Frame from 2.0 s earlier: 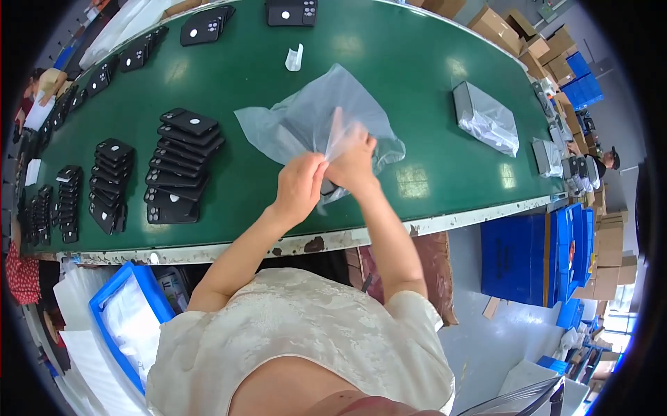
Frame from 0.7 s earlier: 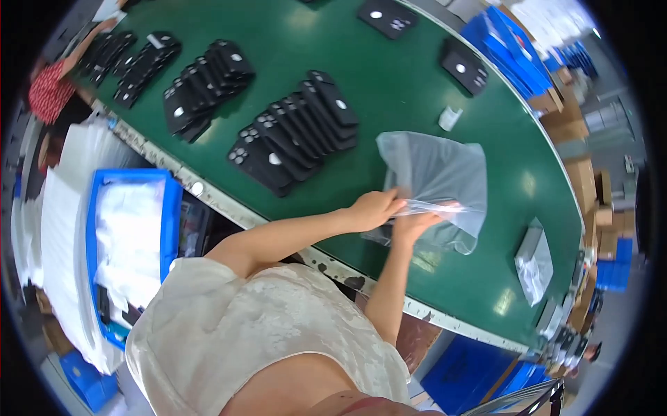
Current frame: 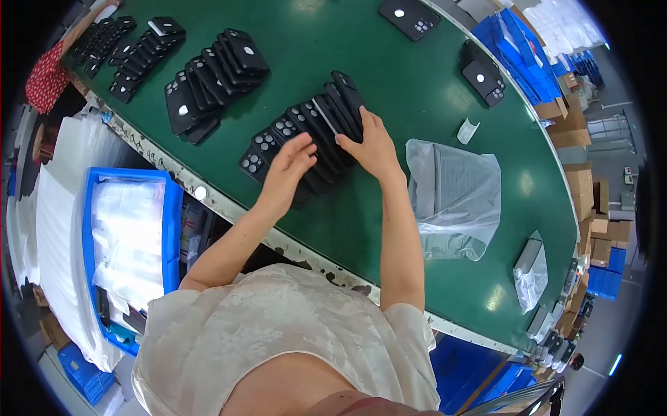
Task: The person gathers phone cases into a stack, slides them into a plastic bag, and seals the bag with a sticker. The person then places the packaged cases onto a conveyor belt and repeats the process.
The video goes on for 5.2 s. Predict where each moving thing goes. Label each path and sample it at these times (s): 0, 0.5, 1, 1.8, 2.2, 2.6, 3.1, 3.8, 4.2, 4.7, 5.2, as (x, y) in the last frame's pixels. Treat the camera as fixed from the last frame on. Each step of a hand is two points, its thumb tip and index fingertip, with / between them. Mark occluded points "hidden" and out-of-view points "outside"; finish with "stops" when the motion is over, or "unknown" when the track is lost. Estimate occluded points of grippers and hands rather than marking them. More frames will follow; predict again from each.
translucent plastic bag: (454, 198) (454, 198) (454, 198) (463, 195) (453, 198) (446, 198) (439, 207) (443, 195) (446, 187) (448, 176) (438, 190)
stack of black phone cases: (342, 112) (371, 125) (415, 203) (429, 239) (414, 236) (410, 213) hidden hidden hidden hidden hidden
left hand: (306, 149)/(310, 133) (380, 86)/(376, 97) (419, 212)/(421, 187) (430, 209)/(422, 210) (416, 226)/(413, 224) (396, 239)/(396, 237) (444, 160)/(442, 148) (379, 193)/(380, 187) (415, 152)/(424, 138) (451, 102)/(453, 110) (387, 162)/(405, 161)
right hand: (342, 136)/(368, 108) (376, 140)/(404, 128) (423, 225)/(450, 216) (427, 263)/(445, 263) (413, 241)/(434, 248) (395, 222)/(422, 225) (384, 224)/(399, 226) (399, 208)/(409, 196) (486, 247)/(489, 243) (522, 244)/(523, 238) (451, 256)/(459, 249)

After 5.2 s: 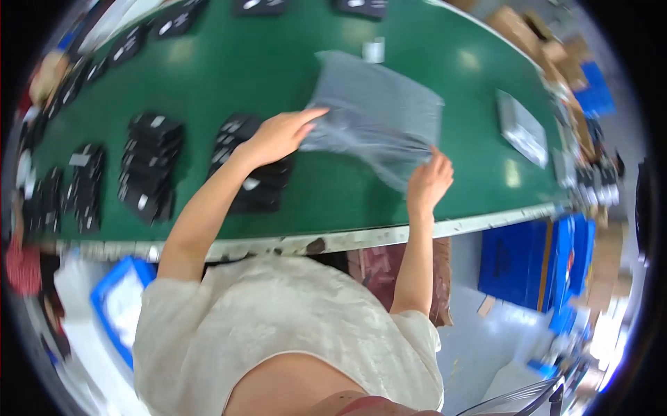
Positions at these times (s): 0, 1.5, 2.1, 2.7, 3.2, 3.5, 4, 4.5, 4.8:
translucent plastic bag: (375, 114) (374, 105) (376, 112) (377, 116) (378, 115) (380, 113) (379, 118) (383, 108) (388, 103)
black phone case: hidden (412, 145) (393, 144) hidden hidden hidden hidden hidden hidden
thin adhesive backing strip: hidden hidden hidden hidden hidden (398, 184) (391, 307) hidden hidden
left hand: (306, 124)/(321, 112) (391, 142)/(400, 135) (377, 141)/(392, 136) (361, 143)/(388, 144) (364, 139)/(400, 147) (364, 135)/(400, 146) (359, 133)/(394, 142) (346, 131)/(368, 129) (326, 114)/(324, 106)
right hand: (422, 159)/(424, 148) (417, 159)/(413, 155) (380, 172)/(385, 158) (383, 176)/(383, 168) (390, 191)/(394, 189) (390, 190)/(394, 186) (432, 242)/(430, 231) (458, 154)/(451, 156) (460, 148)/(453, 152)

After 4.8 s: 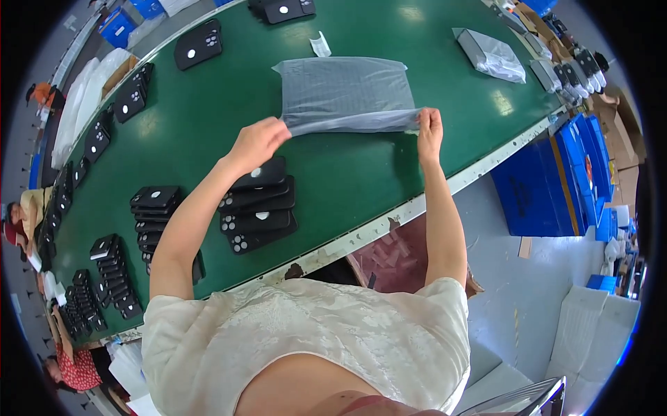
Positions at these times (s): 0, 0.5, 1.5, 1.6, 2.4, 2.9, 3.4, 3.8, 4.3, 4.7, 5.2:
translucent plastic bag: (346, 96) (339, 90) (355, 71) stops
stack of black phone cases: (258, 206) (258, 206) (258, 174) (253, 175) (270, 172) (240, 231) (260, 226) (244, 166) (242, 174) (223, 174) (223, 174)
translucent plastic bag: hidden hidden hidden hidden (184, 392) (129, 355) (186, 242) (228, 205) (242, 205) (241, 201) (193, 236)
stack of black phone cases: (152, 224) (152, 224) (152, 224) (152, 224) (152, 224) (152, 224) (152, 224) (152, 224) (152, 224) (152, 224) (156, 250)
left hand: (287, 135)/(283, 129) (256, 121)/(252, 116) (226, 159)/(237, 156) (216, 171)/(226, 165) (171, 385)/(173, 384) (94, 327)/(98, 330) (240, 246)/(219, 223) (226, 258)/(222, 249) (203, 259)/(199, 239) (254, 189)/(225, 169) (167, 295)/(169, 284)
right hand: (424, 109)/(419, 115) (336, 118)/(334, 100) (263, 189)/(264, 152) (266, 189)/(264, 155) (282, 185)/(296, 152) (270, 252)/(280, 207) (249, 237)/(267, 212) (254, 176)/(282, 156) (255, 187)/(289, 162) (257, 221)/(263, 208) (151, 213)/(150, 189)

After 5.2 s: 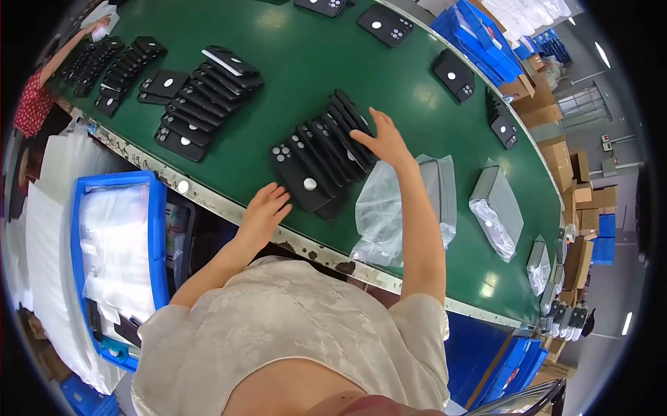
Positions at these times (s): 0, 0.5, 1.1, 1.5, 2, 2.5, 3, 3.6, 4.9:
translucent plastic bag: (401, 208) (401, 208) (401, 208) (401, 208) (401, 208) (401, 208) (401, 208) (401, 208) (357, 162)
stack of black phone cases: (325, 153) (344, 141) (343, 126) (342, 109) (316, 133) (319, 118) (329, 143) (431, 263) (373, 147)
left hand: (281, 191)/(282, 181) (337, 137)/(314, 126) (327, 124)/(312, 109) (320, 125)/(303, 86) (313, 121)/(292, 106) (294, 134)/(293, 96) (306, 176)/(304, 156) (382, 236)/(384, 218) (338, 138)/(339, 122)
right hand: (360, 130)/(373, 114) (356, 122)/(373, 123) (348, 129)/(356, 127) (328, 132)/(362, 117) (321, 130)/(354, 126) (331, 141)/(354, 129) (313, 161)/(341, 119) (423, 279)/(475, 254) (340, 150)/(386, 131)

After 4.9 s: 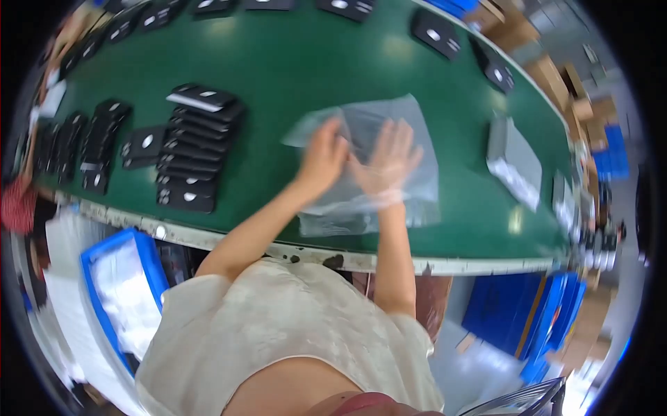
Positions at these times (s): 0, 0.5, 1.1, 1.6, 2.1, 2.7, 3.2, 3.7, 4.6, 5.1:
translucent plastic bag: (370, 164) (399, 161) (399, 161) (399, 161) (399, 161) (399, 161) (399, 161) (399, 161) (399, 151) (392, 148)
stack of black phone cases: (380, 140) (394, 139) (394, 139) (394, 139) (394, 139) (394, 139) (394, 139) (394, 139) (394, 139) hidden
stack of black phone cases: (196, 146) (196, 146) (203, 138) (227, 113) (241, 140) (250, 136) (274, 159) (353, 232) (372, 201) (363, 197)
left hand: (346, 148)/(341, 130) (306, 175)/(311, 154) (176, 169)/(183, 166) (209, 141)/(180, 116) (215, 138)/(210, 146) (226, 140)/(219, 123) (241, 183)/(243, 161) (298, 182)/(294, 164) (343, 177)/(342, 172) (332, 188)/(334, 186)
right hand: (351, 160)/(393, 127) (282, 122)/(284, 106) (216, 107)/(227, 93) (222, 133)/(246, 96) (222, 158)/(258, 112) (239, 128)/(266, 108) (267, 148)/(295, 130) (346, 264)/(397, 212) (360, 213)/(409, 189) (341, 192)/(389, 169)

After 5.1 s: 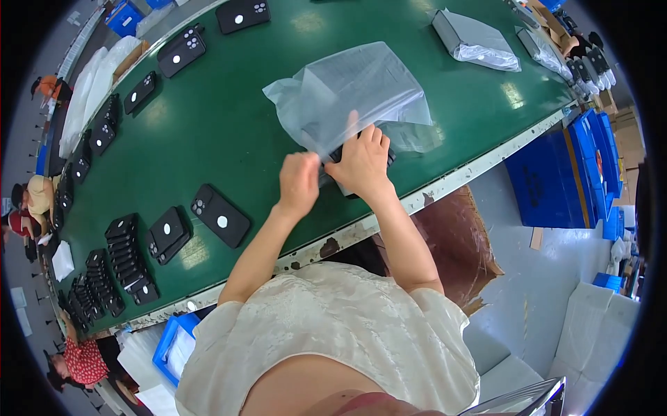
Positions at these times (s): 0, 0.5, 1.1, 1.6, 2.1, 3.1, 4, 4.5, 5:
translucent plastic bag: (352, 99) (346, 103) (297, 112) (267, 118) (263, 124) (253, 126) (275, 133) (268, 125) (274, 125)
stack of black phone cases: (356, 156) (342, 157) (292, 134) hidden hidden hidden hidden hidden hidden
black phone case: (220, 215) (220, 215) (220, 215) (223, 201) (297, 170) (297, 133) hidden hidden hidden
thin adhesive backing strip: hidden hidden hidden hidden hidden hidden (308, 166) (363, 186) hidden
left hand: (321, 165)/(320, 163) (316, 174)/(314, 172) (281, 192)/(280, 191) (222, 187)/(218, 189) (207, 181)/(202, 182) (218, 203)/(209, 189) (266, 152)/(283, 132) (267, 166)/(283, 147) (253, 183)/(267, 159)
right hand: (331, 164)/(358, 116) (335, 188)/(377, 141) (271, 169)/(303, 124) (227, 229)/(224, 206) (289, 197)/(281, 185) (271, 143)/(278, 116) (315, 169)/(314, 153) (404, 222)/(407, 220) (404, 143)/(395, 123)

